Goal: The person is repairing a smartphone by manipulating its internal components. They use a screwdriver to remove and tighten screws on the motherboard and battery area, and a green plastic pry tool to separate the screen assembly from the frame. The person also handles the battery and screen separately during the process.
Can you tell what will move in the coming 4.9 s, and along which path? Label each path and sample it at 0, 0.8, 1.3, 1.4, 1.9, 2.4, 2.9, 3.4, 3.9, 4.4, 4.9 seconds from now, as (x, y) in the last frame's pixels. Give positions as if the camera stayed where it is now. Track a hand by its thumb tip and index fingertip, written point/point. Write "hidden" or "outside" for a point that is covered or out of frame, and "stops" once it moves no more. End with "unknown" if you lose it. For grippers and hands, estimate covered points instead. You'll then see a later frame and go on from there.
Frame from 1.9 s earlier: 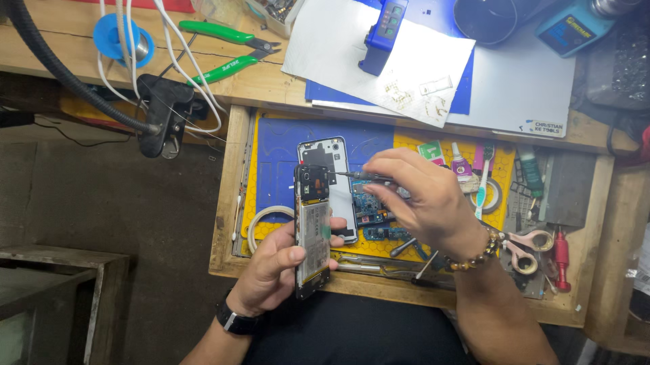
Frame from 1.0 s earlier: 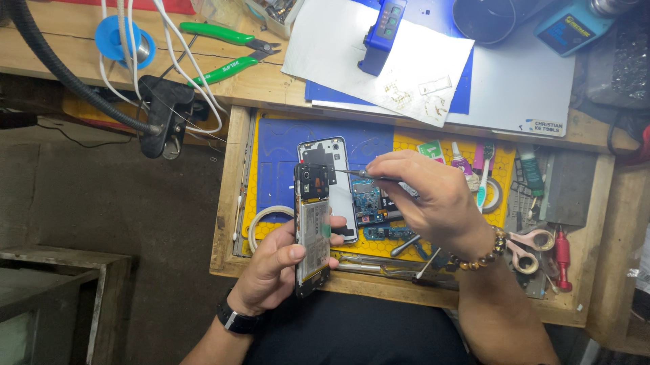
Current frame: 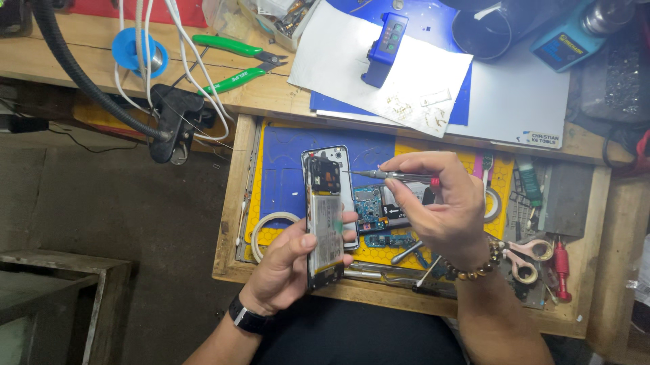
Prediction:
opened smartphone with loose screen: (324, 220) (328, 234) (326, 234) (326, 234) (327, 236) (308, 216) (316, 218) (316, 231) (319, 234) stops
precision screwdriver with red cap: (396, 176) (377, 180) (377, 180) (379, 180) (380, 181) (378, 195) (383, 190) (397, 182) (351, 195) (337, 193) (336, 212)
black motherboard cover plate: (323, 173) (330, 188) (329, 189) (329, 189) (329, 189) (301, 168) (312, 172) (319, 184) stops
left hand: (313, 234)/(340, 206) (318, 246)/(344, 218) (317, 248)/(343, 220) (317, 247)/(343, 219) (318, 248)/(344, 219) (294, 228)/(325, 197) (303, 229)/(331, 203) (290, 240)/(338, 212) (299, 247)/(343, 218) (313, 250)/(344, 223) (315, 251)/(343, 221)
right hand: (392, 181)/(406, 164) (376, 188)/(384, 178) (377, 188)/(385, 179) (380, 186)/(387, 176) (378, 186)/(388, 177) (373, 203)/(373, 194) (379, 195)/(384, 180) (394, 182)/(407, 167) (348, 205)/(341, 182) (333, 206)/(334, 182) (333, 219)/(334, 186)

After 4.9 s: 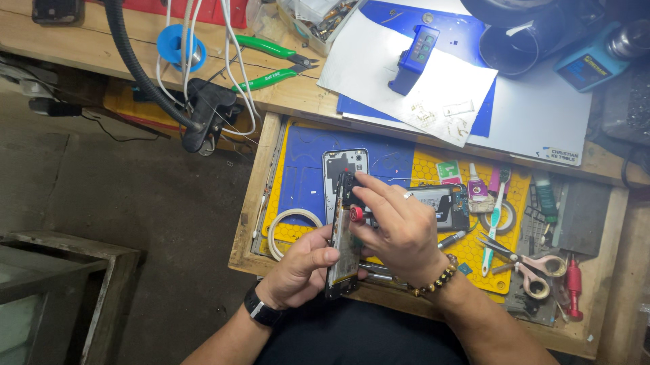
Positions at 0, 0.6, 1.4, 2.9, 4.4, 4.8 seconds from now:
opened smartphone with loose screen: (343, 235) (344, 238) (343, 234) (369, 205) (350, 229) (351, 233)
precision screwdriver with red cap: (359, 214) (400, 182) (389, 198) (406, 187) (402, 207) (402, 195)
black motherboard cover plate: (346, 189) (375, 172) hidden hidden hidden hidden
left hand: (335, 250)/(362, 224) (329, 251)/(363, 226) (332, 250)/(357, 218) (385, 250)/(342, 195) (336, 248)/(373, 214) (335, 249)/(375, 217)
right hand: (354, 221)/(359, 189) (389, 174)/(392, 159) (367, 209)/(367, 201) (383, 192)/(376, 182) (372, 208)/(369, 196) (376, 211)/(376, 203)

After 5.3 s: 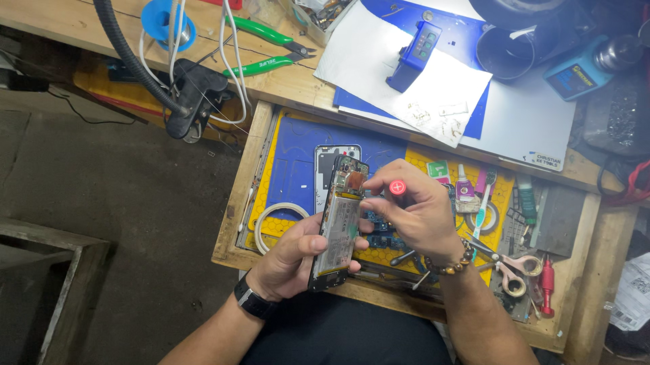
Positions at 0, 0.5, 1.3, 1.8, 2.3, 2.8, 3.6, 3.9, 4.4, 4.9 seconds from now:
opened smartphone with loose screen: (338, 224) (343, 226) (342, 230) (334, 219) (348, 228) (358, 233) stops
precision screwdriver with red cap: (398, 191) (386, 203) (388, 195) (397, 226) (409, 252) stops
left hand: (323, 238)/(359, 208) (336, 241)/(360, 210) (332, 244)/(365, 216) (324, 235)/(349, 202) (344, 254)/(359, 208) (352, 269)/(366, 215) (354, 268)/(365, 214) (351, 263)/(362, 216) stops
right hand: (365, 205)/(368, 188) (357, 204)/(355, 191) (357, 205)/(360, 197) (400, 242)/(398, 226) (374, 248)/(404, 188) (345, 241)/(379, 178) (347, 240)/(379, 180) (349, 237)/(379, 178) (350, 235)/(378, 176) (352, 231)/(375, 176)

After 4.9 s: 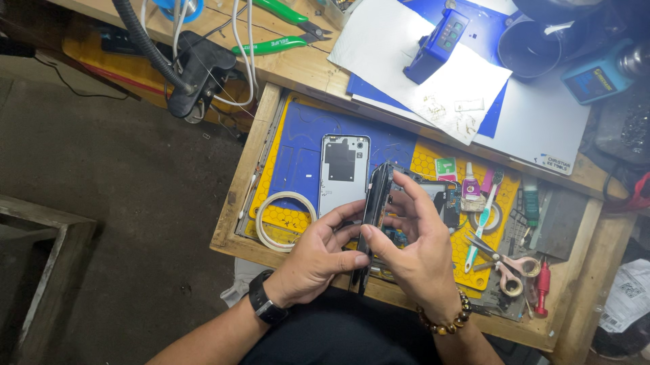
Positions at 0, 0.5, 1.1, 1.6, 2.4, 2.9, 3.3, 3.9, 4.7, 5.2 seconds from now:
opened smartphone with loose screen: (372, 227) (372, 227) (369, 235) (367, 243) (366, 245) (365, 247) (365, 247) (365, 248) (366, 248) (361, 246)
left hand: (365, 260)/(370, 205) (364, 260)/(368, 206) (353, 254)/(370, 202) (345, 259)/(373, 213) (339, 261)/(367, 210) (340, 267)/(370, 211) (341, 263)/(369, 213) (342, 266)/(369, 212) (343, 267)/(370, 212) (337, 262)/(364, 213)
right hand: (366, 229)/(392, 173) (367, 231)/(395, 173) (389, 217)/(394, 184) (390, 224)/(393, 191) (388, 225)/(386, 195) (383, 229)/(380, 194) (384, 227)/(378, 194) (382, 230)/(377, 199) (385, 230)/(378, 197) (403, 225)/(385, 197)

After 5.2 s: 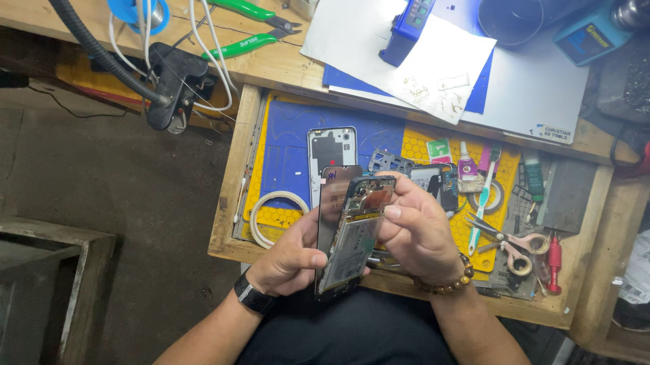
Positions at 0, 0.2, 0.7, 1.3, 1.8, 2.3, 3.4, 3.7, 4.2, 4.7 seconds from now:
opened smartphone with loose screen: (351, 235) (351, 235) (352, 235) (352, 235) (356, 223) (359, 211) (347, 199) stops
left hand: (323, 254)/(355, 202) (323, 254)/(353, 199) (325, 253)/(352, 197) (326, 255)/(356, 204) (347, 256)/(353, 188) (356, 242)/(346, 183) (362, 235)/(335, 172) stops
right hand: (392, 210)/(373, 183) (384, 218)/(368, 179) (380, 212)/(367, 180) (379, 214)/(366, 184) (379, 215)/(395, 165) (374, 223)/(374, 188) (373, 215)/(366, 206) stops

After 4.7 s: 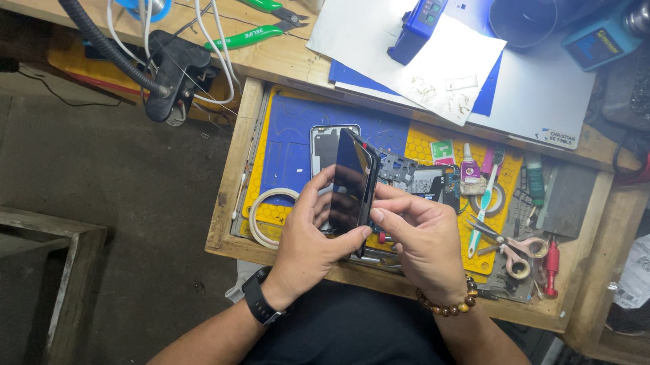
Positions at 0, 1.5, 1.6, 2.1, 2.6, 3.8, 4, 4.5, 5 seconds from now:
opened smartphone with loose screen: (353, 194) (355, 194) (355, 194) (357, 194) (356, 194) (354, 194) (354, 191) (355, 180) (361, 180)
left hand: (366, 231)/(337, 168) (370, 231)/(339, 166) (370, 231)/(339, 166) (371, 231)/(340, 166) (371, 232)/(340, 167) (368, 231)/(337, 166) (368, 230)/(335, 163) (368, 215)/(325, 154) (371, 216)/(323, 156)
right hand: (379, 214)/(371, 206) (381, 215)/(374, 207) (381, 214)/(374, 206) (383, 214)/(375, 206) (382, 214)/(375, 206) (379, 215)/(373, 205) (388, 209)/(378, 202) (390, 204)/(371, 180) (389, 199)/(370, 175)

